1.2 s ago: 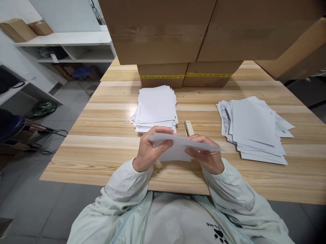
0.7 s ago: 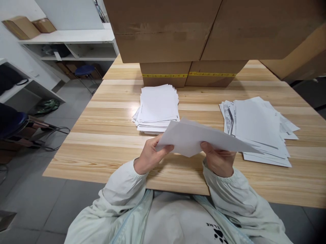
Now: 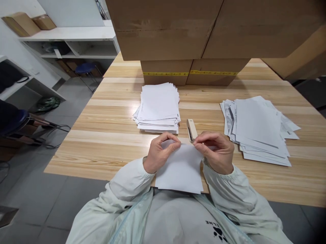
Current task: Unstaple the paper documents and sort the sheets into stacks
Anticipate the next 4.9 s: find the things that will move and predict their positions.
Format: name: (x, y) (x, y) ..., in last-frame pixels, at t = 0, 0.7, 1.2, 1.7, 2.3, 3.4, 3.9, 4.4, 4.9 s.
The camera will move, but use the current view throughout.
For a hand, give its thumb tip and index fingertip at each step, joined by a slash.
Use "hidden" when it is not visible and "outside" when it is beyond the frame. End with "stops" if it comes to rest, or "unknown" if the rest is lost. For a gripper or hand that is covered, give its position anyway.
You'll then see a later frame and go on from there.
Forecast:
white paper sheets: (180, 167) (196, 142) (188, 135) (190, 134) (214, 180) (217, 173) (218, 180) stops
left hand: (181, 143)/(177, 144) (176, 138)/(171, 131) (176, 136)/(171, 130) (174, 133)/(174, 128) (197, 170)/(201, 159) (195, 165)/(203, 163) stops
right hand: (194, 145)/(198, 140) (189, 143)/(189, 139) (185, 143)/(188, 133) (192, 141)/(194, 138) (222, 164)/(227, 178) (227, 152)/(235, 161) (187, 113)/(186, 119) (182, 117)/(182, 121) (192, 115)/(189, 112)

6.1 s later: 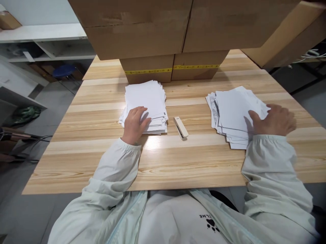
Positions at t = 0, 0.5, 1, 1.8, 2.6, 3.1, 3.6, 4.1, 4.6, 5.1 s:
white paper sheets: (146, 99) (144, 101) (140, 102) (140, 100) (137, 95) (144, 101) (197, 47) (153, 87) (164, 93) (164, 89)
left hand: (149, 118)/(148, 110) (150, 117)/(149, 112) (145, 100)/(148, 110) (150, 104)/(147, 111) (130, 91)/(127, 96) (166, 117)/(165, 121) (127, 85)/(139, 92) (132, 91)/(139, 90) (145, 99)/(150, 96) (143, 97)/(148, 94)

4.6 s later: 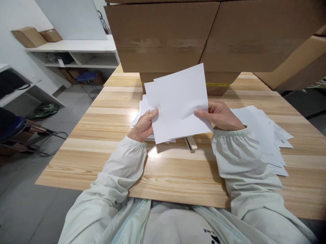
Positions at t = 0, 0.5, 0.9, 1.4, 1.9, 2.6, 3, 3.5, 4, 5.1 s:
white paper sheets: (179, 105) (180, 102) (171, 107) (189, 136) (190, 154) (214, 181) (216, 178) (220, 173) (220, 185) (220, 184)
left hand: (160, 108)/(164, 106) (158, 107)/(163, 104) (157, 103)/(163, 103) (173, 140)/(173, 140) (181, 157)/(181, 153) (193, 172)/(196, 169) (192, 165)/(198, 162) (196, 163)/(200, 160) (196, 162)/(201, 159) (196, 169)/(201, 169)
right hand: (195, 113)/(192, 112) (198, 106)/(198, 113) (185, 113)/(184, 118) (195, 145)/(194, 137) (193, 159)/(191, 157) (215, 162)/(214, 163) (219, 154)/(218, 158) (227, 148)/(227, 146) (178, 125)/(179, 132) (216, 136)/(212, 130)

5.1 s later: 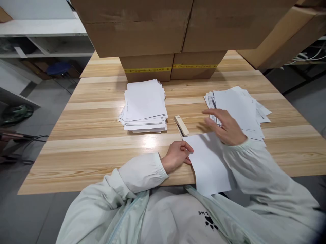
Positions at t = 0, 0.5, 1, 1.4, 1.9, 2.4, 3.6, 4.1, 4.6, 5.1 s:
white paper sheets: (210, 163) (228, 134) (238, 108) (234, 109) stops
left hand: (189, 153)/(193, 153) (186, 137)/(198, 141) (154, 112)/(155, 107) (155, 115)/(154, 108) (152, 112)/(153, 108) (159, 116)/(159, 118) (157, 106)/(154, 110) (157, 103)/(154, 110) stops
right hand: (205, 120)/(201, 114) (235, 143)/(239, 148) (247, 119)/(262, 113) (197, 111)/(192, 108) (168, 110)/(163, 110) (167, 102)/(167, 112) (156, 124)/(158, 97) (154, 128)/(154, 100) (154, 128)/(154, 100) (155, 125)/(151, 106)

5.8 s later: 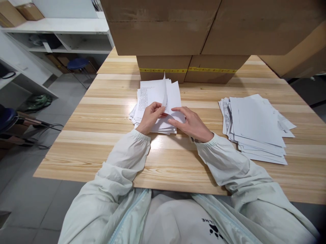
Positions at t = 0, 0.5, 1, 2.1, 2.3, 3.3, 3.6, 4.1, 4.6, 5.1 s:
white paper sheets: (162, 100) (174, 65) (185, 116) (184, 109) (177, 119) (195, 139) (198, 144) (194, 143) (200, 175) (216, 167)
left hand: (168, 106)/(164, 109) (134, 89)/(135, 92) (160, 117)/(165, 118) (157, 113)/(163, 109) (160, 113)/(164, 110) (182, 143)/(181, 137) (184, 143)/(183, 140) (184, 142)/(181, 140) unknown
right hand: (168, 121)/(170, 110) (199, 95)/(196, 97) (213, 122)/(213, 126) (211, 121)/(212, 124) (197, 130)/(196, 133) (195, 145)/(198, 140) (197, 146)/(201, 143) (199, 145)/(199, 143) (209, 168)/(209, 173) (226, 150)/(224, 146)

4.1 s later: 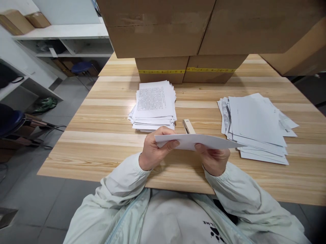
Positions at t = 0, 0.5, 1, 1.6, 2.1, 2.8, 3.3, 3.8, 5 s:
white paper sheets: (190, 142) (197, 175) (214, 167) (219, 167) (214, 176) (215, 173) (232, 167) (254, 119) (248, 117)
right hand: (195, 144)/(195, 142) (207, 167)/(207, 173) (224, 149)/(223, 146) (232, 129)/(226, 123) (179, 117)/(179, 122) (200, 119)/(198, 107) (249, 178)/(243, 180) (265, 122)/(275, 131) (172, 112)/(168, 107)

